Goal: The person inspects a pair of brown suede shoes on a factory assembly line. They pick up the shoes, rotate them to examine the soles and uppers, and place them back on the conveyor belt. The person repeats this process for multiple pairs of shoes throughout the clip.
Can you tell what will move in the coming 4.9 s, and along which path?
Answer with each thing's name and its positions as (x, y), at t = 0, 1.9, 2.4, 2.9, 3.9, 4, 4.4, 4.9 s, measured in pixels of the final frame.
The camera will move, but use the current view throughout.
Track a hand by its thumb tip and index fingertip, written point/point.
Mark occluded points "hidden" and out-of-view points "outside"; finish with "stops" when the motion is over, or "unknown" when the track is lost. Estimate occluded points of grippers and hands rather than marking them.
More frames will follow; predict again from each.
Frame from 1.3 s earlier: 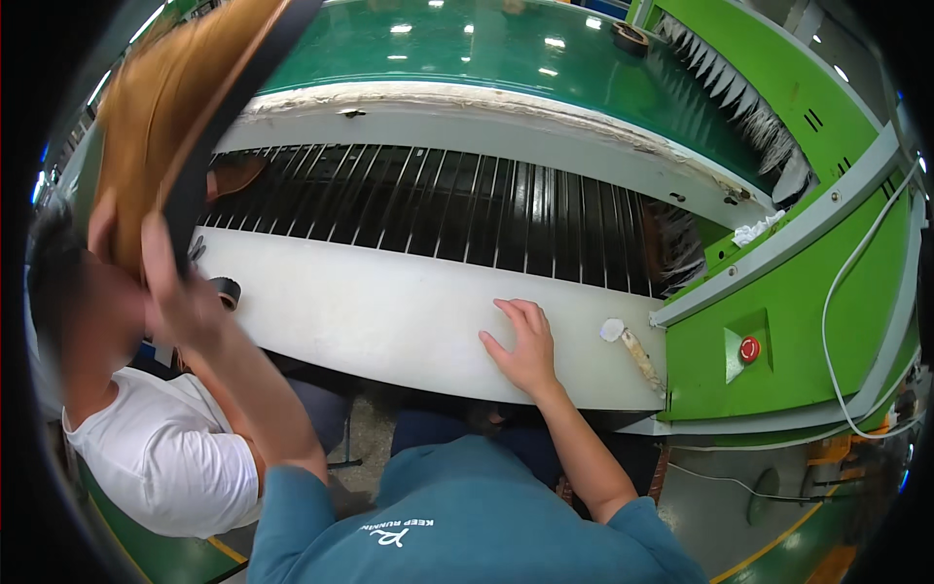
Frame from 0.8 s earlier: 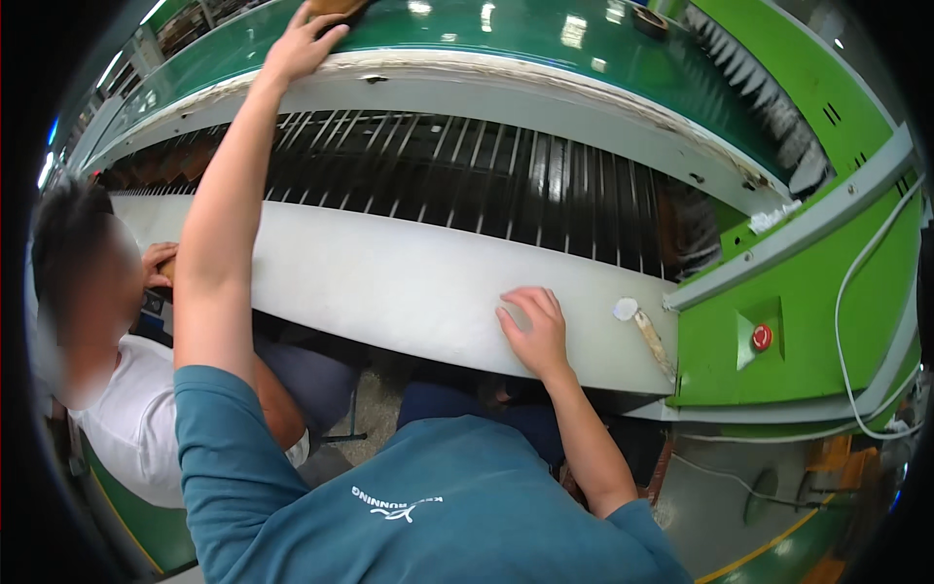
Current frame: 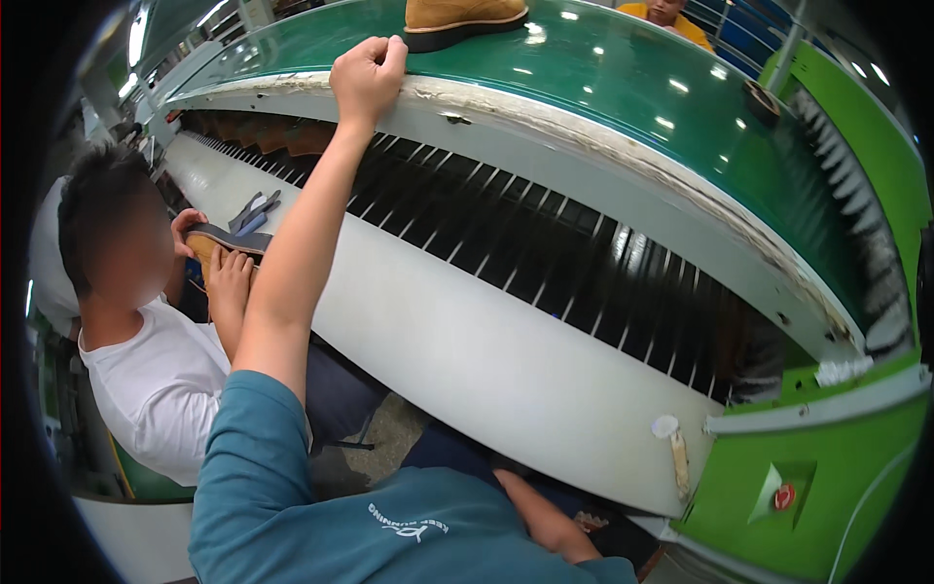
black sole with tan rim: hidden hidden (852, 225) (846, 213) (808, 174) (808, 166) (830, 235) (595, 355)
right hand: (488, 451)/(494, 446) (864, 267)/(884, 283) (848, 224)/(858, 242) (832, 206)/(854, 226) (802, 181)/(809, 174) (805, 173)/(810, 169) (811, 151)/(807, 125) (618, 348)/(641, 324)

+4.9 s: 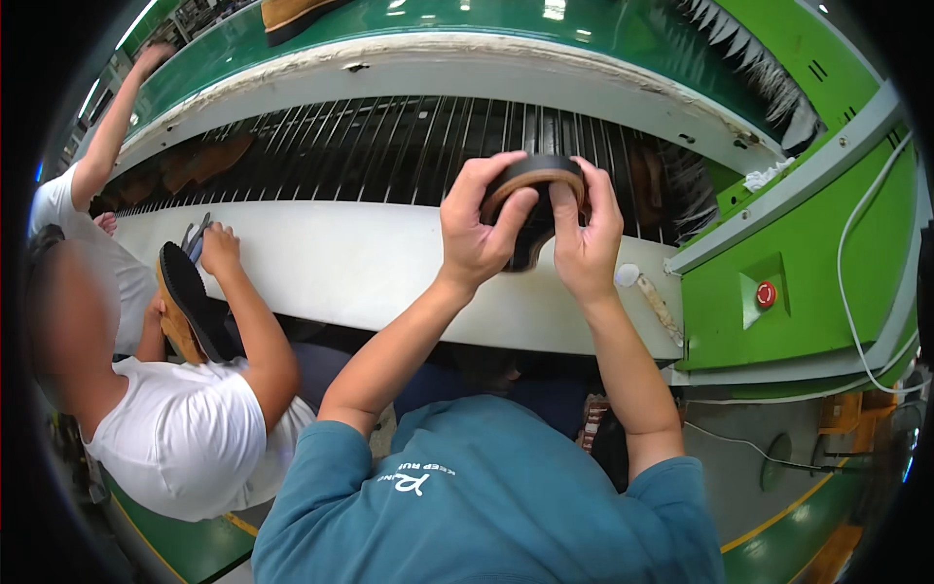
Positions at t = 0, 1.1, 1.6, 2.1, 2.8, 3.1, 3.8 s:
black sole with tan rim: (531, 201) (506, 261) (503, 269) (497, 270) (489, 267) (514, 235) (508, 235)
brown suede upper on green last: (648, 182) (648, 182) (646, 176) (617, 229) (600, 243) (607, 278) (597, 291)
left hand: (529, 190)/(520, 157) (504, 181)/(508, 194) (475, 177)/(493, 200) (468, 174)/(489, 195) (486, 197)/(486, 195) (516, 189)/(510, 167) (511, 190)/(505, 162)
right hand: (548, 190)/(560, 167) (595, 178)/(622, 167) (636, 190)/(663, 172) (665, 213)/(629, 203) (575, 298)/(597, 256) (569, 343)/(613, 287) (578, 376)/(611, 307)

